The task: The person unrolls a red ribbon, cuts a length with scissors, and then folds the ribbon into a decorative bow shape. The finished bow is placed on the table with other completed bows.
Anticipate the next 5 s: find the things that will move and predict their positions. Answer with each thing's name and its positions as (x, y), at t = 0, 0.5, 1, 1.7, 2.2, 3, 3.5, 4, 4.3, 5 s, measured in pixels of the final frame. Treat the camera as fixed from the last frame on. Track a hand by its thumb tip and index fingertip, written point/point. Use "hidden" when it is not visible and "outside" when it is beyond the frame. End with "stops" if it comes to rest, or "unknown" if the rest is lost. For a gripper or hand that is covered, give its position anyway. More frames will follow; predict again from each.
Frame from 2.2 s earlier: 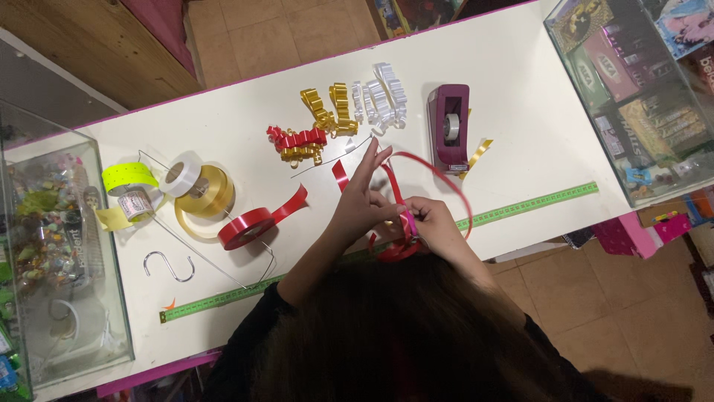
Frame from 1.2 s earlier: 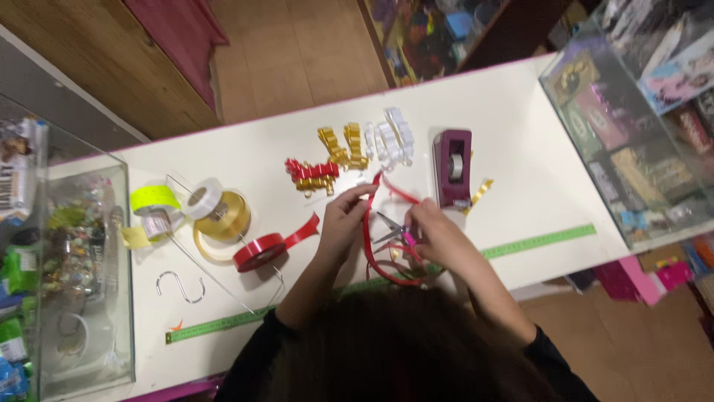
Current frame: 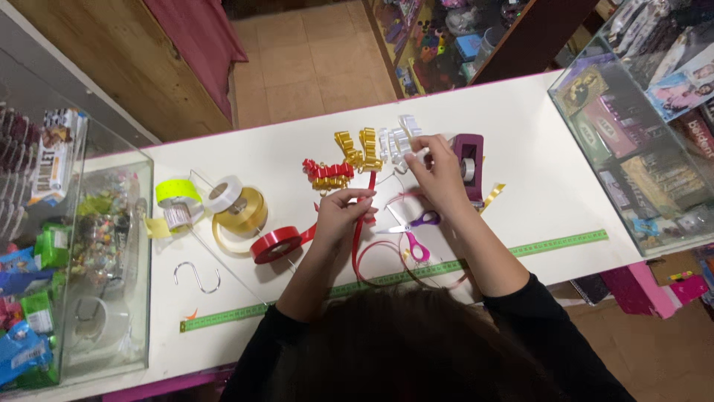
long red ribbon strip: (364, 212) (365, 203) (367, 205) (372, 189) (374, 185) (369, 199) stops
left hand: (373, 201)/(371, 191) (367, 200)/(366, 190) (365, 200)/(367, 191) (374, 196)/(377, 191) (370, 191)/(368, 187) (361, 189)/(368, 184) (376, 198)/(367, 186) (371, 191)/(370, 186) stops
right hand: (406, 156)/(412, 146) (370, 175)/(367, 177) (375, 186)/(371, 187) (379, 174)/(392, 165) (377, 178)/(393, 176) (373, 196)/(379, 181) (380, 182)/(400, 171) (374, 179)/(400, 177) (372, 182)/(397, 183) (373, 186)/(392, 181)

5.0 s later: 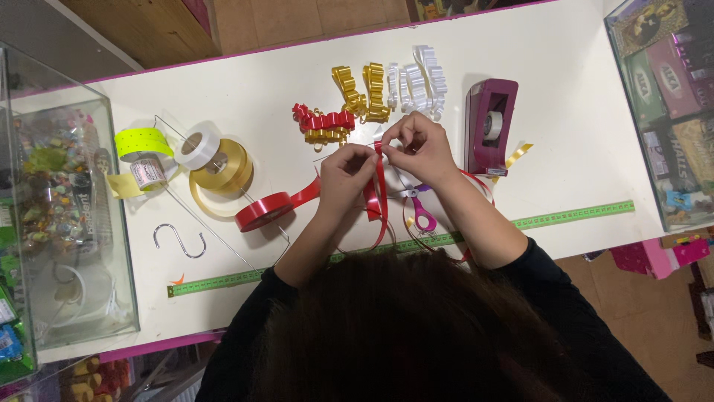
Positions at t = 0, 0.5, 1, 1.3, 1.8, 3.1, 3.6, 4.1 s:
long red ribbon strip: (379, 163) (383, 160) (378, 159) (374, 160) (376, 161) (363, 159) (372, 166) (369, 165)
left hand: (377, 157)/(378, 153) (387, 165)/(381, 156) (380, 157)/(370, 147) (375, 155)/(367, 146) (374, 156)/(371, 147) (354, 152)/(362, 152) (370, 160)/(375, 162) (368, 151)/(368, 148)
right hand: (382, 147)/(406, 144) (383, 142)/(410, 143) (379, 144)/(411, 153) (376, 145)/(409, 159) (378, 141)/(405, 163) (385, 144)/(402, 135) (378, 159)/(380, 128) (384, 151)/(387, 130)

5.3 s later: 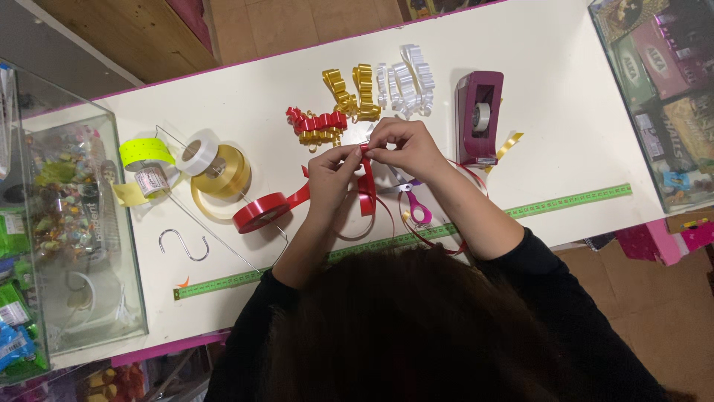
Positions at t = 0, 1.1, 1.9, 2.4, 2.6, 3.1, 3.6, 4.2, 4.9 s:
long red ribbon strip: (366, 160) (362, 160) (368, 160) (370, 159) (370, 159) (366, 161) (350, 159) (363, 163) (363, 157)
left hand: (360, 148)/(364, 145) (357, 149)/(361, 146) (367, 149)/(369, 144) (368, 153)/(369, 144) (366, 153)/(367, 144) (361, 149)/(361, 142) (341, 143)/(343, 137) (364, 159)/(363, 153) (362, 159)/(360, 151)
right hand: (367, 153)/(366, 147) (367, 154)/(367, 146) (367, 147)/(371, 129) (371, 141)/(381, 131) (370, 140)/(381, 131) (371, 145)/(381, 136) (363, 150)/(357, 143) (364, 150)/(360, 140) (367, 150)/(379, 132)

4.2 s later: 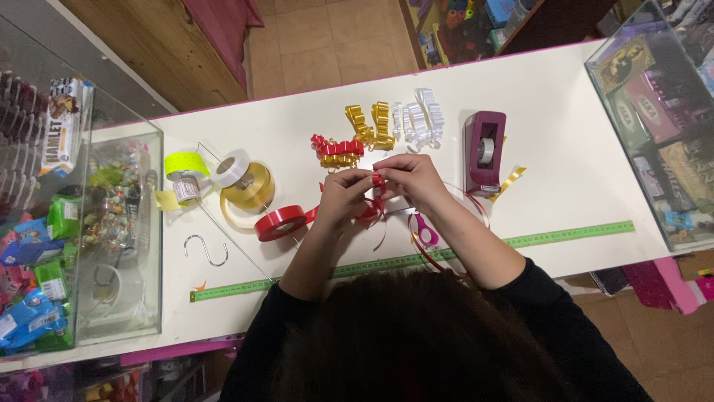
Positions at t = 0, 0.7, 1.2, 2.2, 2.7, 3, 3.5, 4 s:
right hand: (379, 173)/(376, 165) (381, 173)/(393, 159) (382, 172)/(397, 159) (380, 173)/(387, 160) (380, 173)/(392, 164) (388, 164)/(388, 158) (379, 173)/(382, 163) (380, 172)/(380, 164)

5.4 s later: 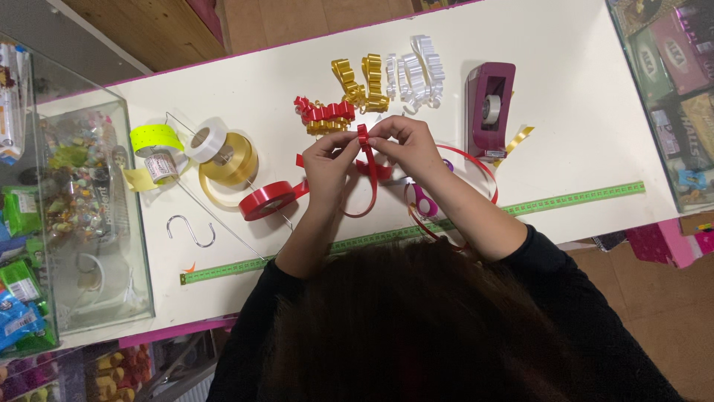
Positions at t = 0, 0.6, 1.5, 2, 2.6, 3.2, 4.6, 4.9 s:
left hand: (363, 137)/(357, 132) (363, 139)/(356, 134) (368, 139)/(360, 131) (375, 143)/(370, 133) (377, 146)/(372, 137) (369, 145)/(368, 135) stops

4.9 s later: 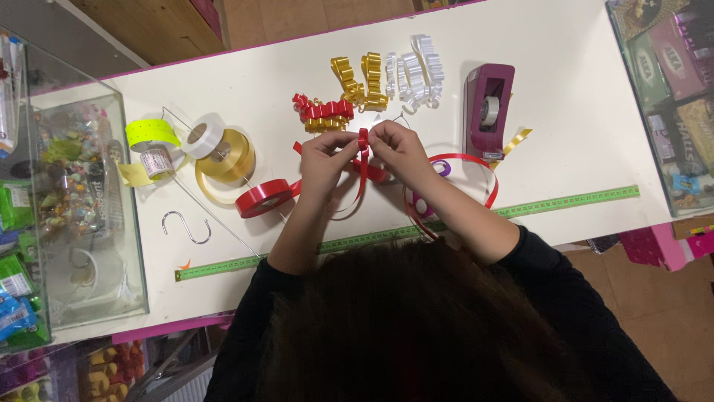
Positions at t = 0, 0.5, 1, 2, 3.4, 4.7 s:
right hand: (367, 141)/(365, 143) (367, 143)/(362, 139) (365, 143)/(366, 133) (365, 139)/(365, 131) (373, 142)/(371, 141) (375, 149)/(381, 134)

